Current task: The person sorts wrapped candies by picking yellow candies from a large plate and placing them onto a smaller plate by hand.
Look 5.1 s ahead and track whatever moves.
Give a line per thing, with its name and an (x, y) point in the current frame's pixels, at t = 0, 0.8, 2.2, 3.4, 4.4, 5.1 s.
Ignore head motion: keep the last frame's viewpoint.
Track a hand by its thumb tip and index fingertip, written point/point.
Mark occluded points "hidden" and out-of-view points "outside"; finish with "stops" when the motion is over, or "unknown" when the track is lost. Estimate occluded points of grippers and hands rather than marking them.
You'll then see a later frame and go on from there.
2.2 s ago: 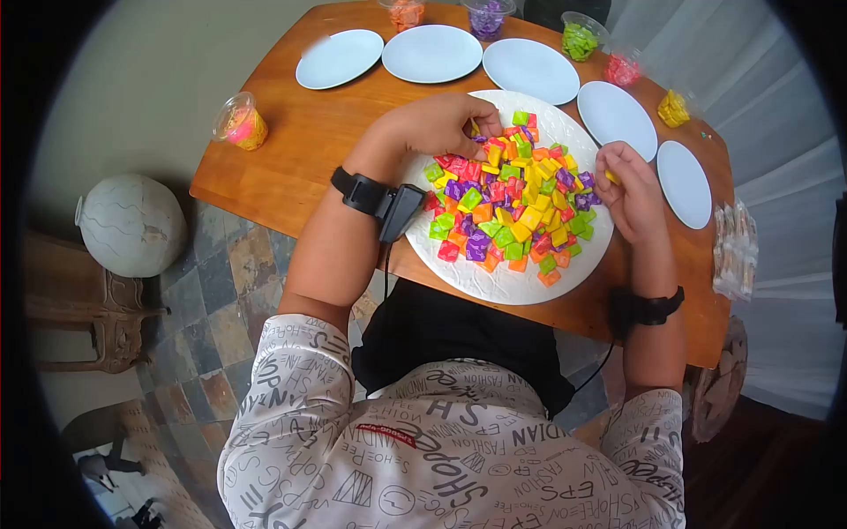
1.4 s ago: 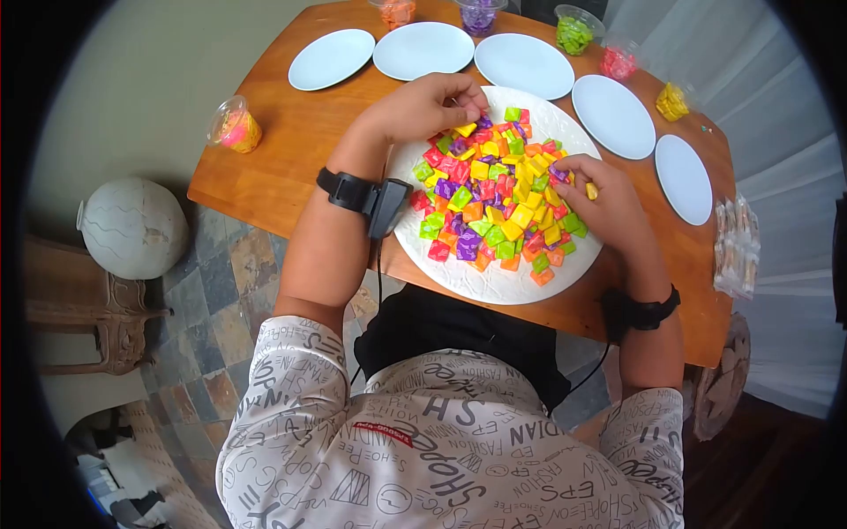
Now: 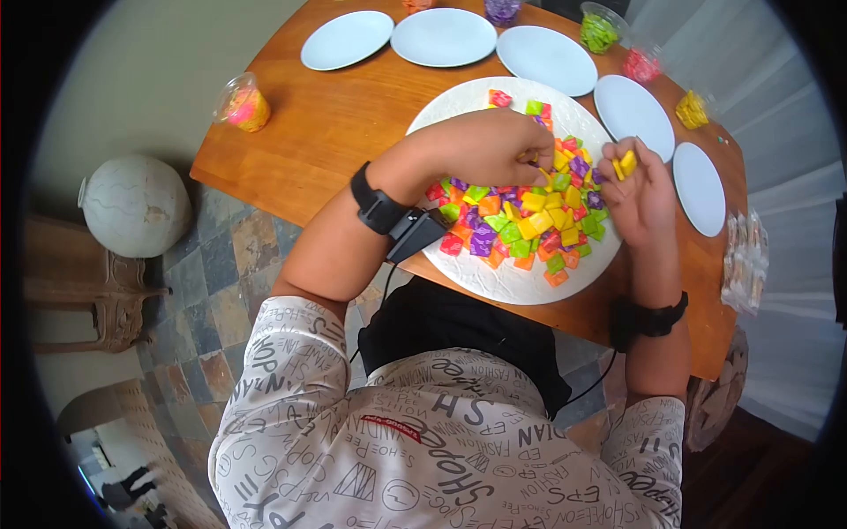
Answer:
bunch of yellow wrapped candies: (625, 164) (586, 170) (608, 183) (604, 204) (589, 222) (623, 183)
bunch of yellow wrapped candies: (540, 171) (508, 102) (507, 138) (526, 175) (531, 126) (511, 123)
left hand: (542, 186)/(539, 170) (517, 59)/(526, 91) (513, 166)/(535, 164) (537, 204)/(549, 187) (557, 141)/(547, 143) (531, 83)/(538, 99)
right hand: (638, 140)/(622, 145) (566, 160)/(567, 158) (584, 188)/(581, 191) (580, 221)/(581, 216) (584, 230)/(581, 213) (628, 166)/(613, 161)

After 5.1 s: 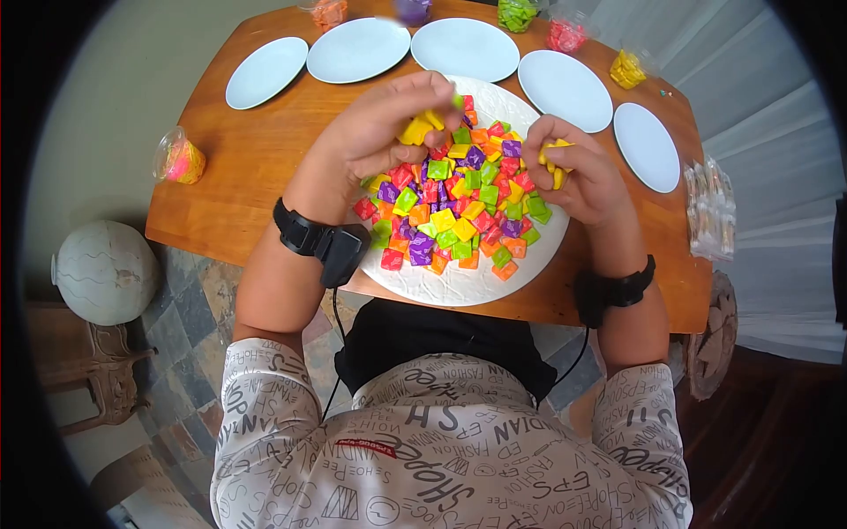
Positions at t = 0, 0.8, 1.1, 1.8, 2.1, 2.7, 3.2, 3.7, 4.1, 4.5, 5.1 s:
bunch of yellow wrapped candies: (555, 161) (535, 202) (545, 188) (482, 135) (487, 155) (653, 130) (672, 156) (657, 148) stops
bunch of yellow wrapped candies: (421, 127) (450, 170) (451, 141) (460, 119) hidden hidden hidden hidden hidden hidden hidden
left hand: (434, 81)/(445, 96) (451, 195)/(449, 181) (462, 165)/(456, 153) (471, 137)/(478, 101) (499, 178)/(500, 75) (429, 115)/(473, 41) (459, 123)/(492, 87) (459, 119)/(484, 90) (452, 142)/(458, 118) (446, 169)/(462, 146) (435, 155)/(449, 146)
right hand: (555, 143)/(538, 141) (523, 206)/(519, 180) (524, 194)/(521, 179) (494, 98)/(449, 95) (489, 100)/(450, 91) (642, 97)/(624, 93) (679, 125)/(673, 128) (657, 106)/(652, 112) (534, 176)/(533, 156) (530, 173)/(529, 153) (529, 132)/(528, 123)

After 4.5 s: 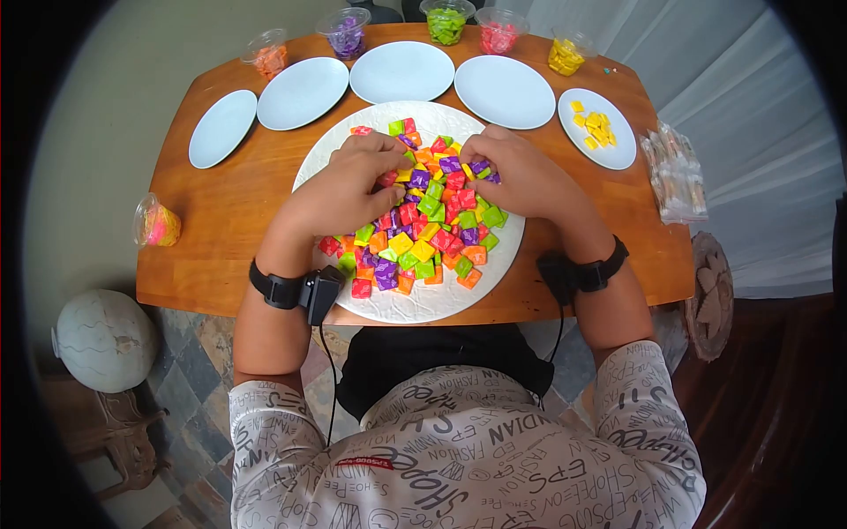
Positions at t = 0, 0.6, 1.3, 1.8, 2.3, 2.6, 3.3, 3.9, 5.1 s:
bunch of yellow wrapped candies: hidden (490, 134) (475, 127) (478, 145) (474, 143) (471, 142) (465, 139) hidden (489, 144)
bunch of yellow wrapped candies: hidden (382, 171) hidden hidden (370, 142) (358, 154) hidden hidden (391, 171)
left hand: (395, 194)/(406, 169) (382, 184)/(392, 173) (366, 177)/(374, 169) (376, 200)/(378, 183) (359, 150)/(369, 132) (379, 146)/(385, 128) (399, 193)/(414, 168) (394, 198)/(386, 182) (390, 181)/(410, 176)
right hand: (476, 181)/(472, 162) (467, 142)/(466, 133) (474, 124)/(471, 126) (471, 121)/(457, 128) (454, 173)/(447, 168) (453, 176)/(442, 169) (471, 133)/(460, 140) (449, 147)/(451, 142) (480, 106)/(470, 115)

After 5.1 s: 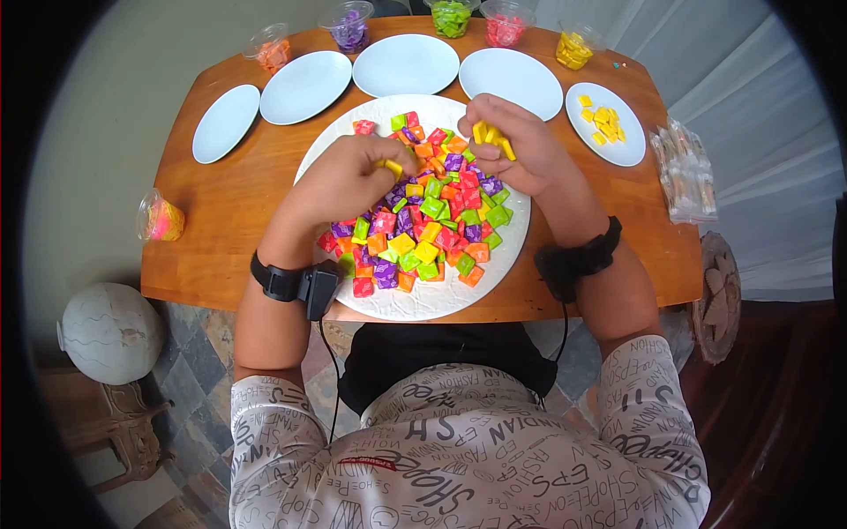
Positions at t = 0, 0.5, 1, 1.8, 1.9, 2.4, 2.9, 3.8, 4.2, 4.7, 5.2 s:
bunch of yellow wrapped candies: (492, 139) (497, 203) (469, 194) (476, 167) (471, 198) (460, 190) (473, 181) (489, 164) (485, 156) (478, 174) (477, 182)
bunch of yellow wrapped candies: (392, 167) (392, 179) (391, 181) (392, 182) (393, 181) (401, 160) (353, 149) (401, 234) (382, 179) (361, 156) (360, 156)
left hand: (391, 177)/(411, 172) (409, 189)/(406, 183) (402, 194)/(402, 190) (405, 196)/(404, 190) (406, 196)/(403, 191) (394, 146)/(395, 162) (344, 103)/(362, 127) (401, 255)/(395, 230) (394, 191)/(398, 177) (384, 164)/(381, 161) (387, 166)/(379, 166)
right hand: (483, 99)/(473, 109) (499, 221)/(492, 208) (473, 201)/(476, 191) (454, 153)/(455, 185) (432, 217)/(438, 215) (426, 207)/(429, 207) (460, 146)/(450, 168) (466, 146)/(457, 159) (459, 169)/(461, 172) (467, 182)/(461, 172) (467, 187)/(456, 177)

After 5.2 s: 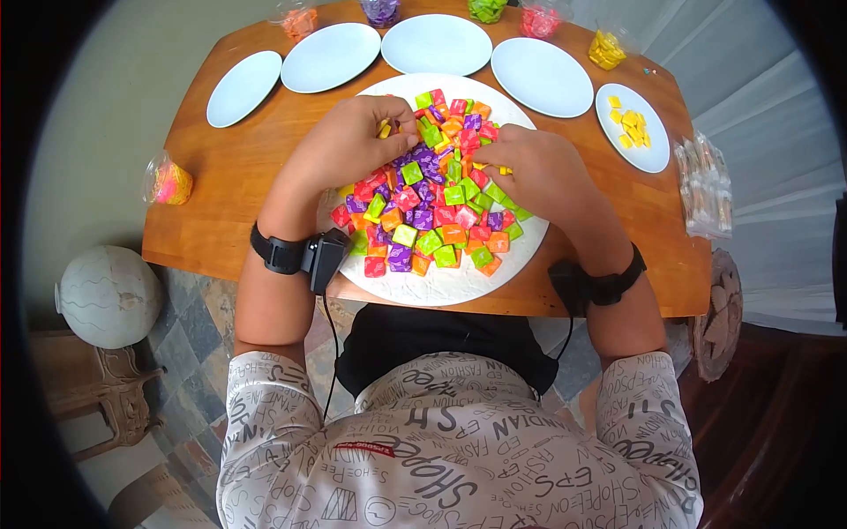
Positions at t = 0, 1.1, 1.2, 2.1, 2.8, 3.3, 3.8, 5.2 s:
bunch of yellow wrapped candies: (503, 169) (511, 149) (515, 140) (530, 138) (490, 113) (480, 114) hidden (472, 117)
bunch of yellow wrapped candies: (385, 130) hidden hidden (415, 148) (410, 144) (405, 141) hidden (393, 113)
left hand: (412, 143)/(404, 142) (423, 158)/(444, 140) (427, 158)/(445, 140) (428, 161)/(436, 143) (416, 156)/(418, 137) (418, 162)/(418, 137) (401, 136)/(400, 122) (391, 116)/(388, 128)
right hand: (492, 173)/(481, 162) (483, 147)/(475, 131) (489, 130)/(480, 118) (519, 103)/(507, 108) (468, 121)/(474, 114) (478, 125)/(474, 122) (476, 127)/(472, 127) (432, 116)/(440, 130)

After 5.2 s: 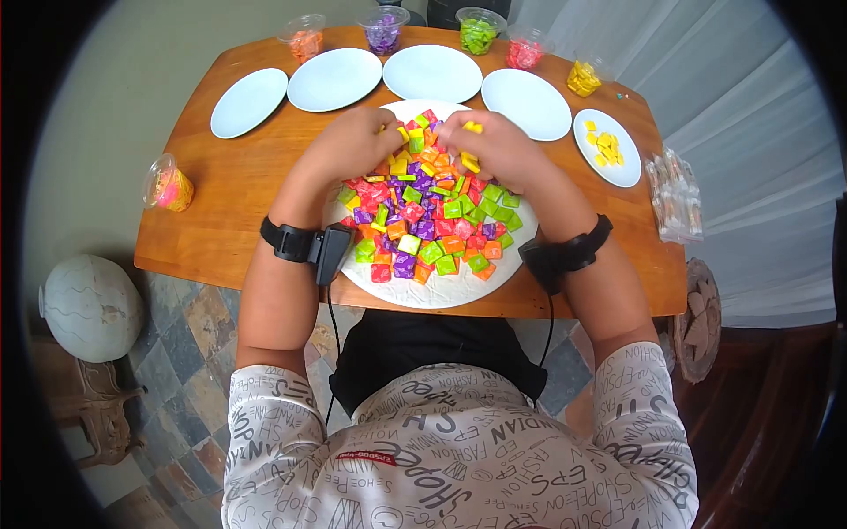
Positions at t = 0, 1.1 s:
bunch of yellow wrapped candies: (400, 134) (397, 156)
left hand: (399, 136)/(394, 148) (393, 172)/(400, 143)
right hand: (438, 137)/(442, 150) (459, 98)/(440, 97)

